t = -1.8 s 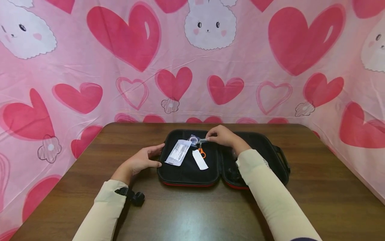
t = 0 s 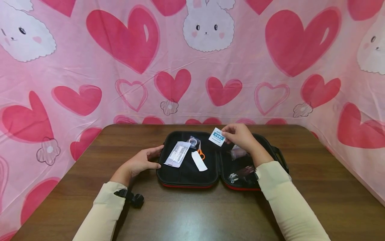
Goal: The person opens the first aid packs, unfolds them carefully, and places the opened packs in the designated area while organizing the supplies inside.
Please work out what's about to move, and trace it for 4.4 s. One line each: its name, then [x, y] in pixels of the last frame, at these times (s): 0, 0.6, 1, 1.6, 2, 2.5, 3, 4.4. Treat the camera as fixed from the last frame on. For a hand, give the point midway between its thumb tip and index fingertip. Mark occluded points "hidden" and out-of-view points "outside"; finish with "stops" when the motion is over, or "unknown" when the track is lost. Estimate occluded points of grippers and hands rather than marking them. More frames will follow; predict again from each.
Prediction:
small white and blue alcohol wipe packet: [217, 137] [225, 136] [231, 136] [241, 135] [250, 137] [258, 137] [260, 142] [247, 149]
right hand: [222, 134] [230, 134] [236, 133] [248, 132] [257, 134] [266, 135] [266, 140] [253, 149]

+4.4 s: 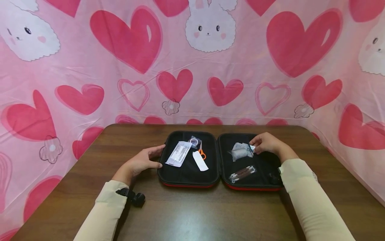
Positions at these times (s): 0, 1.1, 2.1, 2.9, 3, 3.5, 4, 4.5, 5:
small white and blue alcohol wipe packet: [248, 149] [239, 149] hidden hidden hidden hidden hidden hidden hidden
left hand: [163, 157] [163, 157] [163, 154] [155, 149] [155, 148] [158, 145] [162, 145] [166, 146] [167, 146]
right hand: [254, 149] [252, 149] [259, 151] [273, 149] [275, 148] [281, 150] [278, 155] [277, 162] [281, 162]

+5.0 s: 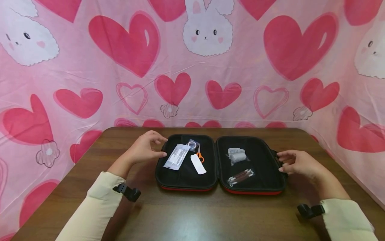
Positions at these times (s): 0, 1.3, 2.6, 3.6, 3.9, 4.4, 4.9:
large flat printed dressing packet: [177, 157] [177, 157] [178, 158] [172, 152] [169, 153] [168, 154] [169, 157]
left hand: [165, 149] [173, 150] [182, 154] [172, 145] [169, 146] [167, 148] [170, 149]

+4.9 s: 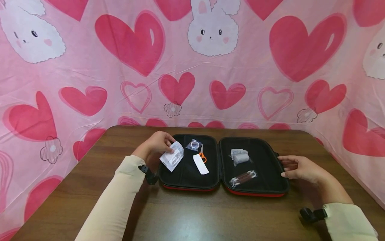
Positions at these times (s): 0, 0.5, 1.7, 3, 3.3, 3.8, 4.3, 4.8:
large flat printed dressing packet: [172, 156] [176, 159] [184, 164] [193, 172] stops
left hand: [173, 149] [177, 152] [182, 159] [183, 156] [187, 151] [192, 146] [194, 142] [197, 149]

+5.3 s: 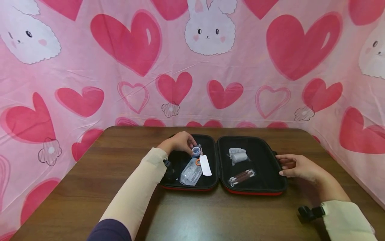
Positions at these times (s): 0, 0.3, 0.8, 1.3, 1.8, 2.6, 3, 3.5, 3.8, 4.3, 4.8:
small tape roll in clear wrapper: [196, 151] [199, 152] [199, 154] [197, 149] [186, 144] [175, 153] [175, 154] [176, 149] [179, 148] [186, 152] [188, 152]
left hand: [195, 152] [198, 154] [198, 155] [195, 149] [185, 145] [174, 153] [174, 153] [174, 149] [178, 149] [182, 151] [182, 153]

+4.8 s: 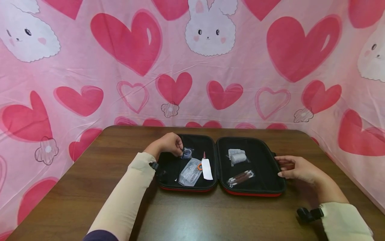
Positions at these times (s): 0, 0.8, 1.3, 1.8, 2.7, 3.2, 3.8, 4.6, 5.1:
white adhesive bandage strip: [207, 169] [207, 169] [207, 169] [207, 169] [207, 170] [207, 170] [204, 170] [201, 157] [187, 153]
left hand: [181, 154] [182, 154] [182, 148] [195, 151] [208, 161] [209, 166] [204, 168] [197, 154] [183, 148]

